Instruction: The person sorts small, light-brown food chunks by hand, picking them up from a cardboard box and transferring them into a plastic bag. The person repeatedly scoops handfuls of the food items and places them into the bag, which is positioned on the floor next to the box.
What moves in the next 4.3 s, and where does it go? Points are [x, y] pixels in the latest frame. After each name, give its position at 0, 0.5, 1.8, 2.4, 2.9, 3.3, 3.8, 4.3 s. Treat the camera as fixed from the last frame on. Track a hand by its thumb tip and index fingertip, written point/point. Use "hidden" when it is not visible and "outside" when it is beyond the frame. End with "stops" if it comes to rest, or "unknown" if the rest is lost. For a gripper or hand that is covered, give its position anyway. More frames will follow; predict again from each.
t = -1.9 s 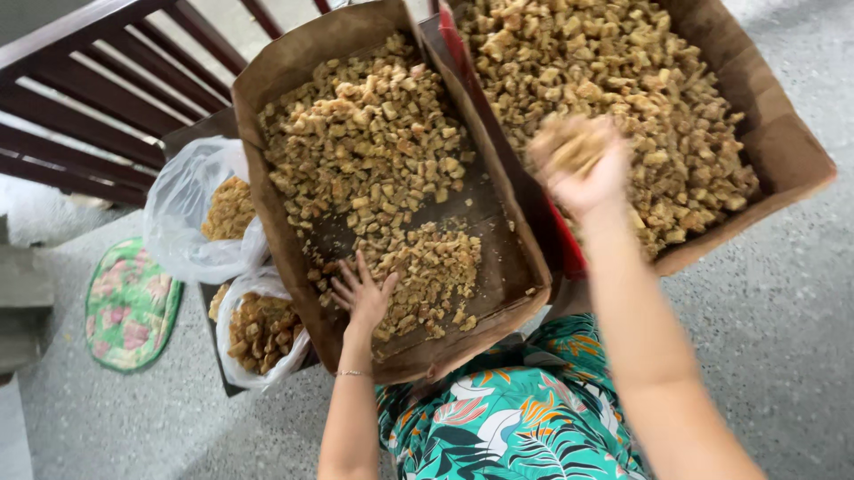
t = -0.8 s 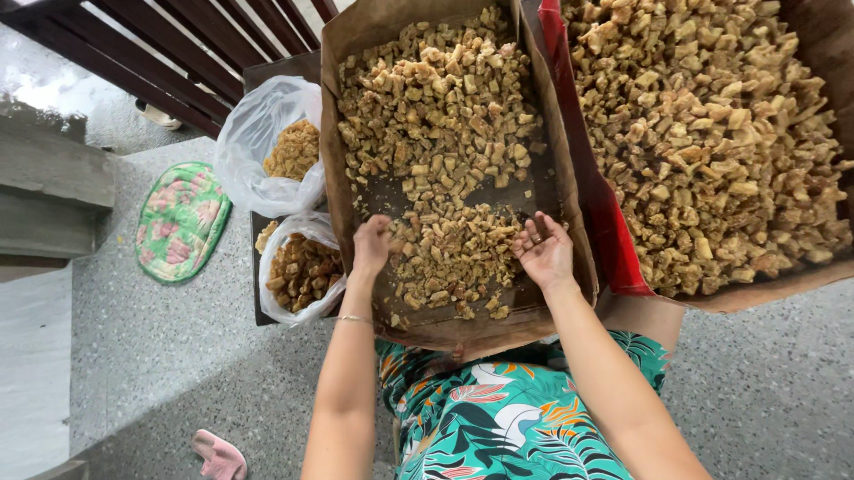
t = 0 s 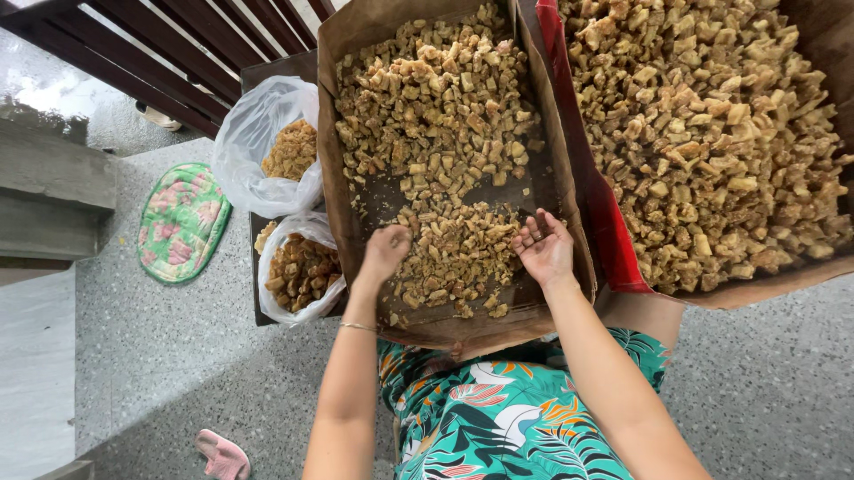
handful of fried food chunks: hidden hidden [526, 238] [525, 234] [510, 234] [526, 234] [524, 234] [510, 244]
left hand: [407, 244]/[409, 231] [477, 235]/[486, 223] [435, 232]/[435, 207] [411, 219]/[430, 210] [500, 211]/[517, 204] [509, 212]/[511, 198] [504, 223]/[512, 211] [503, 218]/[509, 216]
right hand: [548, 216]/[542, 214] [541, 210]/[513, 209] [536, 215]/[526, 209] [544, 209]/[526, 209] [539, 206]/[498, 213] [553, 206]/[515, 201] [543, 208]/[515, 209] [516, 222]/[508, 218]

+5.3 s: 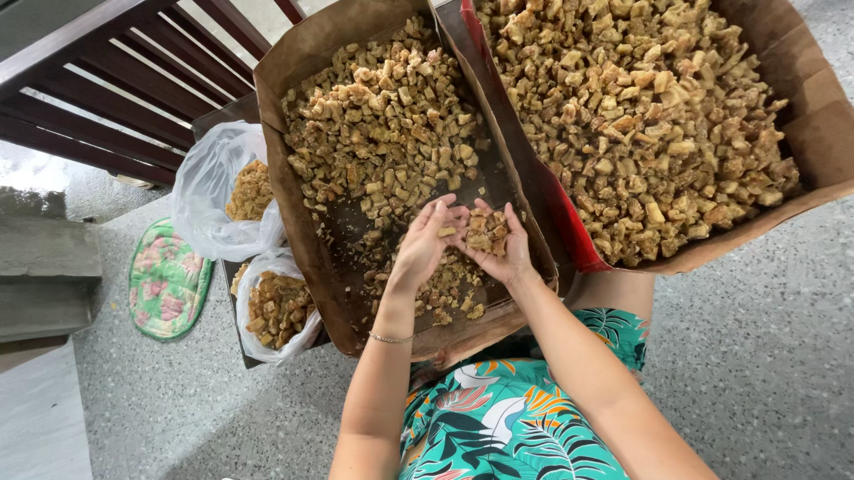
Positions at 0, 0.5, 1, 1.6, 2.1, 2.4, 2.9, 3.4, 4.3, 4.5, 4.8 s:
left hand: [441, 203]/[459, 197] [384, 198]/[386, 188] [407, 240]/[409, 225] [400, 211]/[399, 196] [389, 216]/[377, 191] [378, 218]/[383, 203] [419, 220]/[429, 215] [467, 227]/[462, 218] [450, 206]/[460, 204] [471, 215]/[473, 206] [425, 193]/[461, 200]
right hand: [510, 202]/[476, 201] [509, 205]/[497, 203] [517, 201]/[490, 198] [502, 209]/[484, 211] [506, 210]/[484, 213] [506, 210]/[484, 212] [495, 211]/[472, 211] [482, 216]/[471, 216] [496, 206]/[472, 211] [500, 209]/[475, 207] [503, 206]/[480, 207]

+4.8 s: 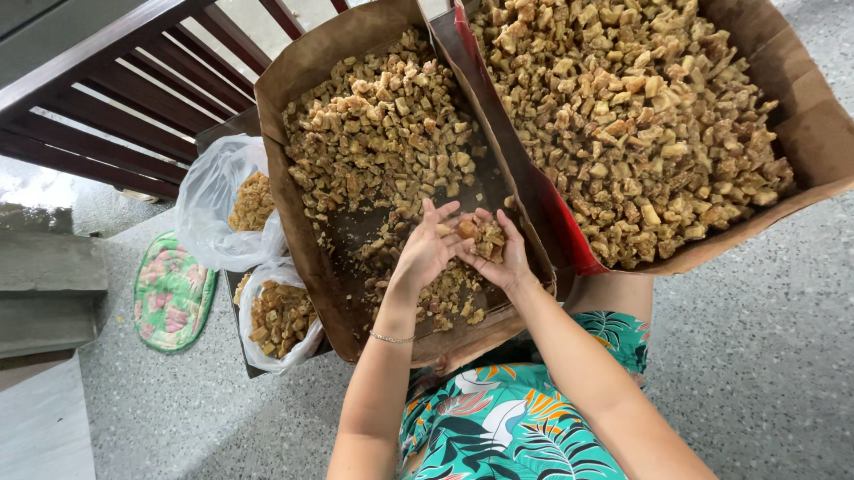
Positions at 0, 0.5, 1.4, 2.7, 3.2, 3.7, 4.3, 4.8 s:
left hand: [424, 200]/[459, 205] [443, 210]/[445, 201] [386, 254]/[371, 232] [439, 234]/[447, 236] [423, 279]/[425, 262] [430, 257]/[436, 250] [427, 246]/[425, 238] [395, 232]/[405, 209]
right hand: [501, 211]/[478, 212] [495, 215]/[477, 214] [688, 88]/[709, 65] [473, 228]/[449, 236] [492, 221]/[477, 223] [487, 222]/[464, 228] [486, 224]/[461, 222] [486, 224]/[471, 232]

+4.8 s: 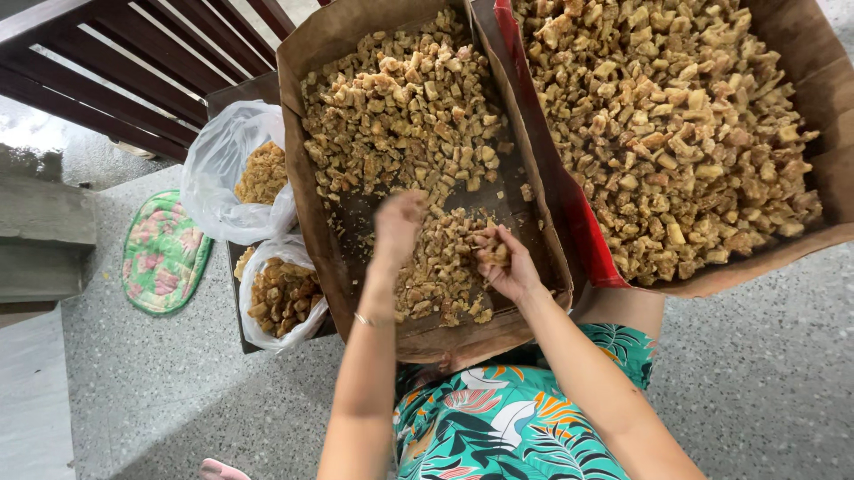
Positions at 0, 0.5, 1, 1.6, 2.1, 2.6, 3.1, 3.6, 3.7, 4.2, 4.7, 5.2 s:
handful of fried food chunks: [492, 253] [493, 249] [494, 247] [497, 250] [600, 194] hidden hidden hidden hidden hidden hidden hidden
pile of fried food chunks: [402, 115] [402, 115] [402, 115] [402, 115] [402, 115] [402, 115] [408, 173] [407, 189] [417, 215] [441, 258] [454, 279] [433, 224]
left hand: [410, 224]/[422, 201] [443, 211]/[425, 194] [429, 200]/[430, 204] [494, 230]/[493, 220] [459, 271]/[434, 234] [442, 240]/[435, 225] [368, 139]/[356, 131] [391, 150]/[390, 156] [398, 169]/[393, 166] [421, 240]/[422, 223] [382, 77]/[364, 59] [419, 127]/[407, 114]
right hand: [504, 225]/[487, 231] [509, 225]/[492, 229] [519, 222]/[496, 224] [519, 221]/[487, 224] [639, 152]/[600, 171] [639, 108]/[662, 85] [438, 123]/[443, 92] [412, 161]/[424, 129] [419, 179]/[425, 144] [442, 253]/[426, 228] [422, 78]/[429, 47] [425, 134]/[433, 110]

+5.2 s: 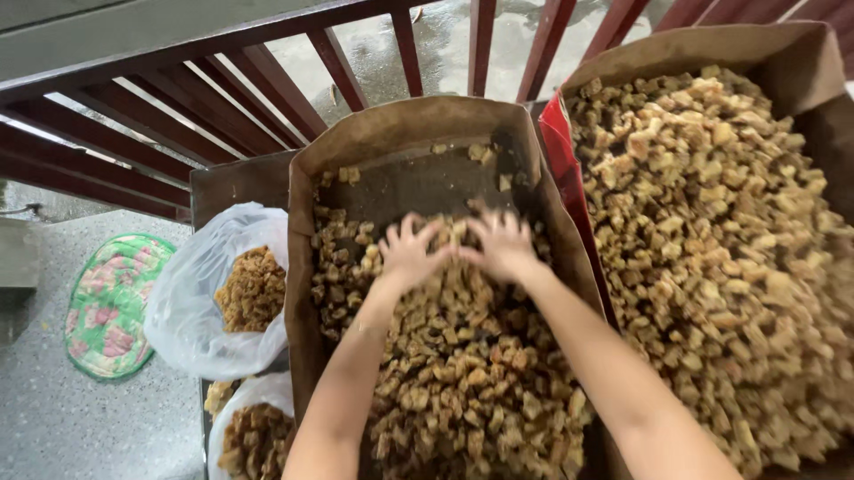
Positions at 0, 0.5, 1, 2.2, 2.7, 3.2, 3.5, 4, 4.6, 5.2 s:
pile of fried food chunks: [454, 349] [463, 382] [458, 393] [476, 387] [475, 380] [475, 380] [463, 372] [464, 388] [471, 405] [478, 413]
left hand: [455, 250]/[441, 225] [454, 379]/[450, 346] [381, 197]/[363, 172] [418, 272]/[379, 234] [426, 274]/[382, 235] [427, 270]/[381, 231] [426, 257]/[389, 219] [436, 339]/[435, 321] [367, 317]/[362, 302] [436, 279]/[409, 246]
right hand: [459, 254]/[470, 222] [482, 375]/[486, 348] [437, 199]/[431, 169] [447, 223]/[456, 181] [507, 215]/[507, 192] [479, 191]/[492, 155] [481, 314]/[484, 291] [469, 393]/[477, 348] [463, 427]/[466, 387] [456, 427]/[460, 386]

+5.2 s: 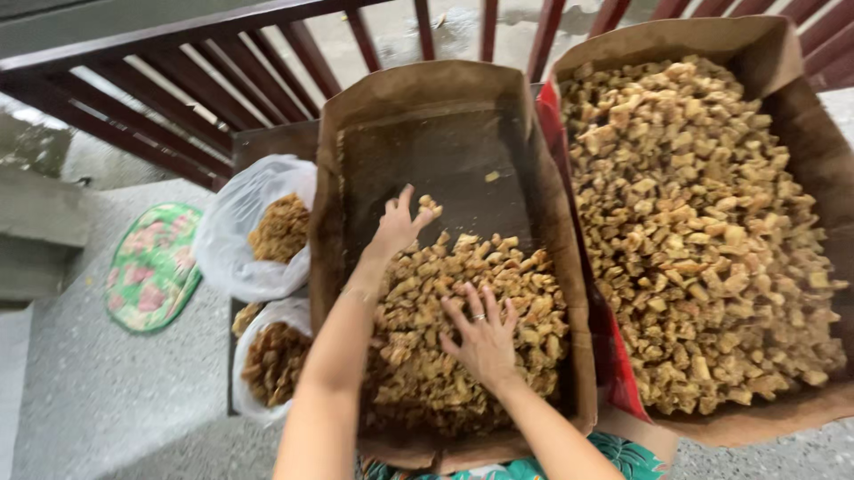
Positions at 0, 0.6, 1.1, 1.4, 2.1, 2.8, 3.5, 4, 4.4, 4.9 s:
pile of fried food chunks: [464, 331] [455, 319] [447, 332] [442, 338] [440, 320] [454, 310] [432, 332] [432, 343] stops
small clump of fried food: hidden hidden hidden hidden hidden hidden [513, 309] [488, 307] [483, 322] [482, 323]
left hand: [433, 215]/[412, 190] [461, 224]/[461, 218] [425, 295]/[420, 278] [445, 371]/[441, 349] [461, 355]/[447, 320] [375, 232]/[369, 213] [469, 328]/[475, 299] [486, 314]/[476, 290] [480, 337]/[480, 307] [472, 330]/[479, 310]
right hand: [444, 335]/[448, 298] [437, 332]/[444, 294] [446, 321]/[451, 293] [479, 377]/[484, 342] [468, 367]/[480, 321] [473, 332]/[470, 314] [544, 303]/[517, 285] [494, 325]/[503, 288] [488, 333]/[489, 305] [499, 323]/[490, 308]

